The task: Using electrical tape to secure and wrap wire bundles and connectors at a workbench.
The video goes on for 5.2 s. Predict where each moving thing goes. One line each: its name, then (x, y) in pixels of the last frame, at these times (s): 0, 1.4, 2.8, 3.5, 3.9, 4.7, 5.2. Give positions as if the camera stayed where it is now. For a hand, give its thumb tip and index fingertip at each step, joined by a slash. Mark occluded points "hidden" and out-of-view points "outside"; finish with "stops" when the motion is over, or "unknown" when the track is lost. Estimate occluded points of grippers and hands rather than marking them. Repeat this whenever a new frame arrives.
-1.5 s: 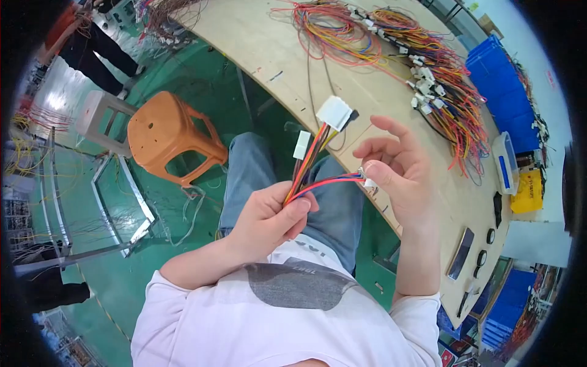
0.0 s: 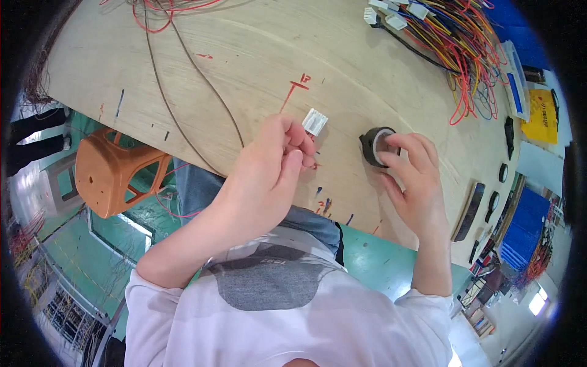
multicolored wire harness with white connectors: (298, 147) (313, 141) (310, 187) (303, 191) (287, 210) (259, 249) (263, 248)
black electrical tape roll: (380, 147) (348, 177) (316, 145) (312, 194) (292, 171) (282, 169) (306, 261)
left hand: (296, 153)/(305, 142) (300, 131)/(291, 135) (315, 154)/(304, 159) (300, 190)/(290, 166) (307, 211)/(301, 187) (287, 210)/(302, 166) (306, 308)/(306, 216)
right hand: (390, 177)/(390, 159) (329, 142)/(332, 161) (338, 155)/(335, 145) (310, 164)/(312, 159) (318, 191)/(315, 179) (320, 260)/(325, 250) (327, 220)/(316, 204)

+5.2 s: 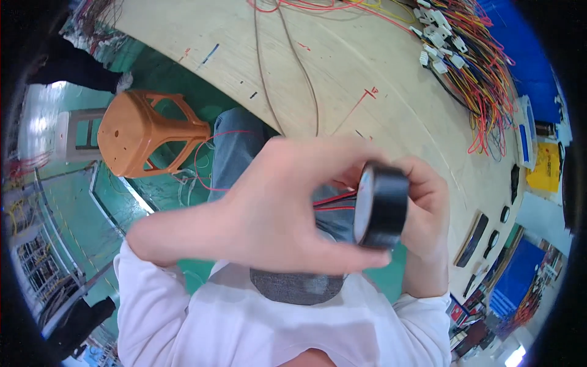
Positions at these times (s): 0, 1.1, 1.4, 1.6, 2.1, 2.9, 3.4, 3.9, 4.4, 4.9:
multicolored wire harness with white connectors: (332, 202) (335, 183) (324, 189) (321, 186) (343, 183) (315, 196) (347, 198) (348, 195) (335, 213) (358, 223)
black electrical tape roll: (381, 206) (341, 254) (356, 253) (367, 242) (342, 163) (341, 168) (352, 192) (347, 193) (341, 194) (361, 223)
left hand: (368, 258)/(387, 167) (342, 248)/(343, 220) (353, 247)/(357, 220) (357, 246)/(360, 212) (346, 213)/(348, 197) (355, 228)/(355, 144) (358, 209)/(351, 200) (357, 212)/(347, 193) (346, 199)/(358, 187) (358, 232)/(355, 199)
right hand: (385, 189)/(377, 175) (361, 172)/(357, 170) (362, 169)/(357, 168) (369, 168)/(366, 162) (371, 177)/(365, 166) (378, 183)/(377, 170) (368, 199)/(366, 186) (369, 186)/(368, 181) (349, 218)/(356, 207) (374, 193)/(381, 202)

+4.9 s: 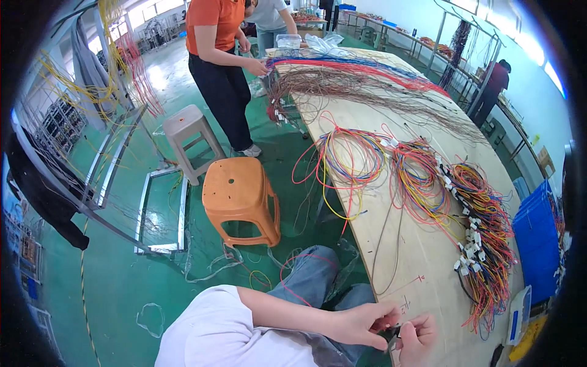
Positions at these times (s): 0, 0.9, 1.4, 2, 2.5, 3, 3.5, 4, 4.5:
multicolored wire harness with white connectors: (390, 336) (392, 324) (384, 328) (384, 328) (392, 323) (396, 331) (383, 318) (402, 321) (386, 314)
black electrical tape roll: (392, 336) (389, 330) (394, 318) (384, 334) (393, 306) (378, 339) (397, 307) (394, 340) (388, 288)
left hand: (388, 340)/(394, 323) (390, 330)/(382, 324) (389, 335)/(396, 330) (373, 350)/(397, 329) (394, 327)/(404, 302) (392, 331)/(386, 329) (397, 328)/(405, 297) (393, 333)/(399, 319) (396, 304)/(407, 291)
right hand: (406, 321)/(408, 327) (403, 325)/(401, 324) (398, 322)/(403, 315) (415, 317)/(418, 315) (410, 318)/(411, 314) (419, 323)/(428, 310) (398, 321)/(401, 319) (419, 319)/(421, 320) (423, 323)/(422, 324)

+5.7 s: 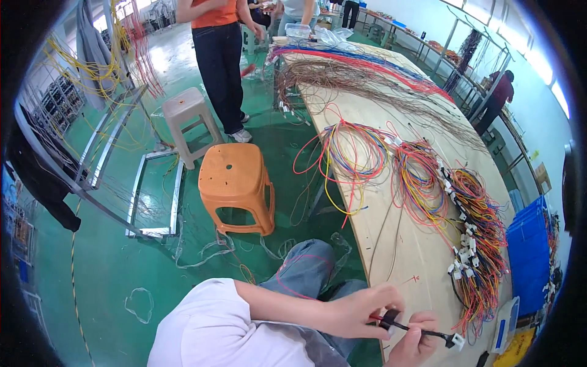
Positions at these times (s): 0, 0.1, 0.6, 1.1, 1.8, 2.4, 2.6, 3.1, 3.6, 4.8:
multicolored wire harness with white connectors: (376, 318) (378, 317) (394, 316) (377, 312) (377, 310) (394, 308) (378, 297) (387, 303) (361, 272) (266, 280)
black electrical tape roll: (389, 319) (395, 309) (392, 306) (388, 303) (391, 301) (385, 311) (376, 288) (371, 317) (362, 287) (428, 302)
left hand: (386, 333)/(405, 308) (389, 328)/(407, 295) (387, 324)/(393, 313) (385, 326)/(399, 298) (391, 321)/(399, 290) (384, 324)/(387, 307) (376, 307)/(378, 268) (376, 296)/(380, 300) (357, 282)/(359, 278) (302, 284)/(292, 273)
right hand: (416, 324)/(414, 326) (414, 323)/(413, 324) (432, 320)/(426, 319) (400, 312)/(402, 311) (414, 317)/(412, 314) (423, 309)/(423, 308) (409, 298)/(410, 297) (410, 297)/(409, 300) (353, 294)/(362, 277) (418, 334)/(427, 319)

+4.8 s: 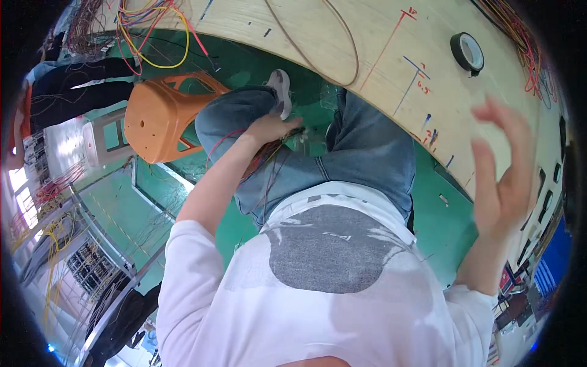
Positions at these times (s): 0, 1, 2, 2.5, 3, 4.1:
multicolored wire harness with white connectors: (266, 154) (114, 227) (77, 272) (62, 285) (113, 183) (83, 221)
left hand: (298, 122)/(282, 119) (122, 225)/(153, 226) (80, 300)/(113, 267) unknown
right hand: (489, 139)/(491, 103) (71, 204)/(74, 191) unknown

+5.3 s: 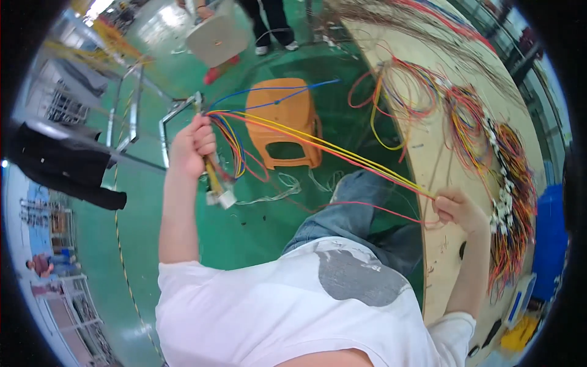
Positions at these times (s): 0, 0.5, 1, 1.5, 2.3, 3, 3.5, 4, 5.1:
multicolored wire harness with white connectors: (234, 142) (320, 210) (246, 168) (318, 165) (246, 143) (350, 175) (377, 218) (355, 184) (365, 162)
left hand: (197, 113)/(202, 121) (344, 172)/(336, 189) (208, 140)/(215, 150) (317, 132)/(318, 146) (223, 115)/(233, 121) (354, 182)/(340, 189) (348, 246)/(361, 234) (349, 173)/(345, 156) (356, 178)/(351, 157)
right hand: (435, 199)/(437, 214) (348, 184)/(359, 183) (451, 178)/(452, 195) (339, 147)/(353, 159) (410, 188)/(411, 190) (381, 177)/(387, 173) (361, 189)/(369, 186) (369, 144)/(369, 140) (364, 196)/(375, 185)

